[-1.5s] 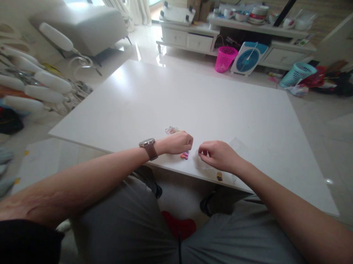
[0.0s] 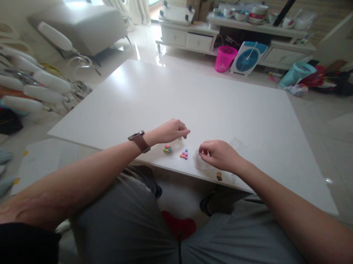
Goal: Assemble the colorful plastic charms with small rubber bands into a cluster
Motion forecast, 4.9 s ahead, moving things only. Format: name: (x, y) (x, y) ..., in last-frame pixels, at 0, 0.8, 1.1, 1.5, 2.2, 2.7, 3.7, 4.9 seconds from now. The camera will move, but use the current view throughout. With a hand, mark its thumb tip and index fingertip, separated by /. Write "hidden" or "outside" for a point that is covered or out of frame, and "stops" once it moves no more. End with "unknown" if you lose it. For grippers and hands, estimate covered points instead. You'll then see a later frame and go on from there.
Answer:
pink, purple and blue plastic charm cluster: (184, 155) (184, 155) (187, 154) (187, 154) (185, 150) (183, 144) stops
clear plastic compartment box: (204, 160) (204, 160) (204, 160) (204, 160) (204, 160) (204, 160) (202, 157) (197, 147)
left hand: (189, 133)/(184, 140) (187, 156)/(192, 155) (186, 159)/(190, 159) (187, 158)/(189, 160) (186, 154)/(189, 156) (183, 147)/(186, 149) (195, 166)/(195, 171) unknown
right hand: (202, 154)/(202, 157) (202, 154)/(202, 157) (202, 155)/(202, 157) (201, 155)/(202, 157) (202, 155)/(202, 157) (202, 155)/(203, 158) (209, 165)/(206, 163) (198, 177)/(203, 186)

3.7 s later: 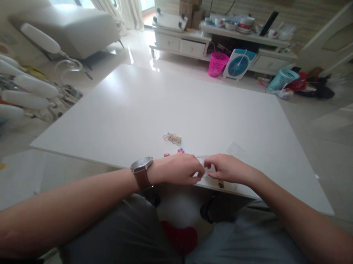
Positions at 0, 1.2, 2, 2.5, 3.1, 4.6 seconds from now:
clear plastic compartment box: (203, 165) (197, 154) stops
right hand: (211, 173)/(207, 171) (202, 190)/(207, 198) (211, 184)/(204, 186) (208, 185)/(205, 190) (208, 177)/(202, 177) (212, 185)/(200, 185)

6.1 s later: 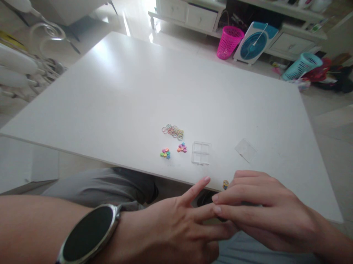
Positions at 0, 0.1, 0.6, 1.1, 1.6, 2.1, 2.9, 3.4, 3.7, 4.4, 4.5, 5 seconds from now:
right hand: (231, 218)/(213, 216) (230, 215)/(215, 219) (229, 214)/(220, 219) (232, 216)/(218, 218) (231, 212)/(221, 220) (233, 214)/(221, 221) (232, 192)/(225, 194) (239, 197)/(236, 203) (246, 210)/(239, 215) (246, 218)/(241, 223) (247, 217)/(240, 223) (244, 218)/(239, 224)

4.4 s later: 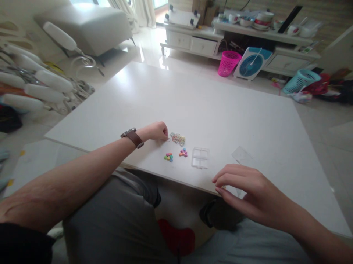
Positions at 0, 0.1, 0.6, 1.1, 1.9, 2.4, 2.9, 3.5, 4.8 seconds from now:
small bunch of rubber bands: (167, 139) (167, 139) (167, 139) (171, 134) (173, 135) (184, 133) (209, 148) (208, 150) (207, 152)
left hand: (167, 140)/(166, 139) (167, 140)/(165, 140) (166, 141)/(166, 139) (167, 134)/(168, 134) (169, 135)/(171, 136) (182, 133)/(183, 133) (206, 148)/(208, 148) (207, 150)/(207, 149) (206, 152)/(209, 148)
right hand: (222, 191)/(219, 196) (222, 190)/(218, 195) (221, 191)/(217, 196) (222, 192)/(219, 198) (223, 194)/(219, 200) (218, 169)/(215, 170) (211, 150)/(210, 150) (210, 151)/(210, 155) (210, 153)/(210, 156)

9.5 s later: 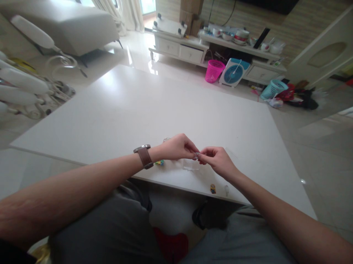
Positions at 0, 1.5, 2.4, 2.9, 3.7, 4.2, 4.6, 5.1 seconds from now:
left hand: (198, 157)/(199, 156) (200, 156)/(197, 157) (193, 152)/(193, 153) (195, 155)/(197, 157) (191, 142)/(194, 142) (168, 136)/(170, 136) (169, 137)/(171, 137) (167, 144)/(166, 141)
right hand: (195, 156)/(197, 159) (196, 157)/(197, 159) (204, 148)/(204, 148) (211, 150)/(210, 151) (206, 164)/(205, 163) (208, 156)/(208, 157) (198, 155)/(198, 156) (198, 155)/(197, 154)

